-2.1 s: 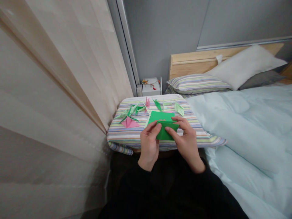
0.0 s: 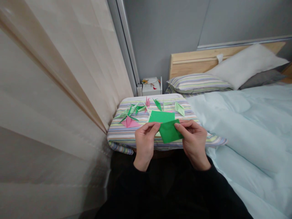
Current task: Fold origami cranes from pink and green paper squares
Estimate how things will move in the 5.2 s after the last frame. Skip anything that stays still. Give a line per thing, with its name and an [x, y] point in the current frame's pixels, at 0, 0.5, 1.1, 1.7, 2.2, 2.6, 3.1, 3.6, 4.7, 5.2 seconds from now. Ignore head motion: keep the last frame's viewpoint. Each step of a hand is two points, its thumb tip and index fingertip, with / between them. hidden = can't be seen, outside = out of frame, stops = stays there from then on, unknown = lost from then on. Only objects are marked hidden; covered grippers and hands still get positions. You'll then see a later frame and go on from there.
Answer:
creased green origami paper: [170, 131] [170, 134] [170, 133] [169, 138] [170, 140] [169, 136] [170, 132] [171, 135] [171, 136] [172, 140]
left hand: [160, 124]/[159, 124] [166, 125]/[163, 125] [161, 123]/[160, 124] [171, 131]/[171, 132] [168, 128]/[170, 136] [165, 128]/[165, 136] [168, 133]/[167, 135] [174, 138]/[170, 138] [173, 137]/[167, 130] [170, 132]/[169, 132]
right hand: [176, 124]/[179, 127] [175, 125]/[178, 128] [175, 125]/[179, 128] [170, 127]/[174, 130] [169, 127]/[172, 129] [170, 126]/[177, 121] [172, 127]/[179, 120] [171, 127]/[178, 123] [170, 128]/[175, 127] [171, 130]/[172, 129]

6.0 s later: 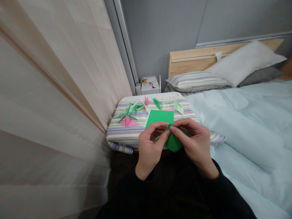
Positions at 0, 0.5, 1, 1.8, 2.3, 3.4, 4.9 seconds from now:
creased green origami paper: [172, 141] [173, 141] [174, 142] [174, 146] [171, 145] [168, 148] [167, 143]
left hand: [171, 130]/[169, 126] [171, 132]/[169, 128] [172, 134]/[169, 132] [170, 134]/[167, 132] [165, 130]/[167, 128] [173, 135]/[170, 133] [171, 132]/[168, 128]
right hand: [171, 128]/[173, 128] [170, 130]/[171, 129] [171, 131]/[174, 132] [173, 132]/[175, 133] [172, 132]/[173, 137] [170, 131]/[169, 135] [171, 130]/[168, 133]

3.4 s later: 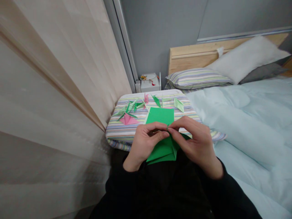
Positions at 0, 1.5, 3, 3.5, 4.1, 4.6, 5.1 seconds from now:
creased green origami paper: [167, 147] [167, 141] [166, 151] [164, 152] [164, 149] [162, 130] [162, 130]
left hand: [173, 133]/[170, 131] [171, 130]/[167, 125] [178, 139]/[170, 138] [176, 138]/[168, 137] [175, 137]/[165, 139] [168, 121]/[161, 124] [165, 122]/[160, 125]
right hand: [170, 129]/[168, 132] [170, 128]/[168, 131] [168, 124]/[177, 137] [174, 134]/[174, 140] [175, 135]/[174, 140] [170, 121]/[169, 124] [168, 121]/[169, 124]

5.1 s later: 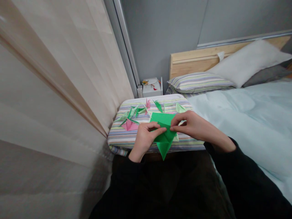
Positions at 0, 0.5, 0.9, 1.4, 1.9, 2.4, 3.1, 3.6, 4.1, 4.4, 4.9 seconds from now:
creased green origami paper: [165, 137] [167, 145] [165, 144] [165, 144] [165, 144] [165, 144] [164, 146] [165, 147] [165, 152] [165, 153] [165, 156]
left hand: [168, 129]/[162, 133] [169, 132]/[164, 132] [168, 131]/[165, 131] [168, 131]/[165, 129] [169, 130]/[167, 130] [166, 130]/[165, 129] [169, 134]/[166, 132] [172, 136]/[169, 137] [169, 134]/[170, 133] [168, 132]/[171, 134] [174, 143]/[168, 140]
right hand: [171, 129]/[172, 131] [172, 131]/[172, 135] [169, 131]/[170, 134] [168, 130]/[170, 134] [169, 132]/[171, 135] [170, 132]/[173, 136] [168, 134]/[170, 143] [168, 134]/[172, 142] [168, 137]/[171, 145] [168, 136]/[169, 144] [166, 135]/[165, 145]

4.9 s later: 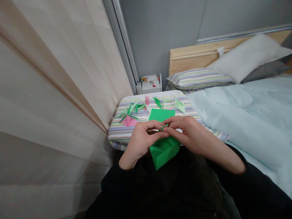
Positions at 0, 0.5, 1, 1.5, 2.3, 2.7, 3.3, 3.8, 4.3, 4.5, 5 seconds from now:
creased green origami paper: [163, 148] [162, 147] [163, 148] [164, 145] [168, 125] [163, 123] [158, 120] [157, 121] [161, 121] [162, 121] [179, 133]
left hand: [172, 136]/[166, 133] [168, 131]/[167, 134] [167, 131]/[165, 133] [169, 130]/[168, 134] [166, 128]/[151, 107] [154, 119]/[155, 117] [148, 120]/[153, 116] [150, 119]/[148, 114] [145, 119]/[150, 118] [157, 124]/[154, 117] [159, 126]/[158, 116]
right hand: [164, 128]/[164, 138] [168, 134]/[168, 143] [168, 133]/[167, 142] [168, 141]/[165, 143] [170, 125]/[172, 127] [168, 126]/[169, 120] [170, 126]/[172, 116] [170, 128]/[172, 117] [176, 126]/[179, 115] [178, 123]/[181, 113] [180, 121]/[183, 121]

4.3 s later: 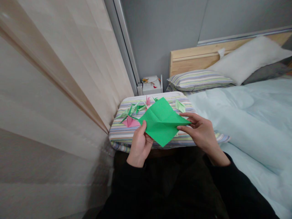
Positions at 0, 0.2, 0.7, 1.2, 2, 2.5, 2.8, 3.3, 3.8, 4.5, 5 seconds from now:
creased green origami paper: [162, 122] [163, 122] [179, 133] [167, 131] [171, 138] [171, 138] [170, 139] [172, 141] [171, 143] [175, 161] [169, 157]
left hand: [146, 119]/[151, 118] [158, 125]/[155, 118] [160, 127]/[159, 117] [161, 120]/[160, 123] [156, 121]/[156, 119] [156, 121]/[154, 118] [153, 120]/[152, 116] [159, 122]/[156, 117] [164, 126]/[160, 121] [179, 144]/[173, 124] [175, 131]/[166, 137]
right hand: [176, 126]/[179, 116] [178, 124]/[182, 114] [181, 122]/[184, 122] [169, 127]/[175, 128] [173, 127]/[180, 133] [172, 128]/[178, 125] [173, 130]/[174, 128] [174, 132]/[176, 131] [174, 132]/[176, 133] [167, 130]/[172, 137] [170, 128]/[173, 134]

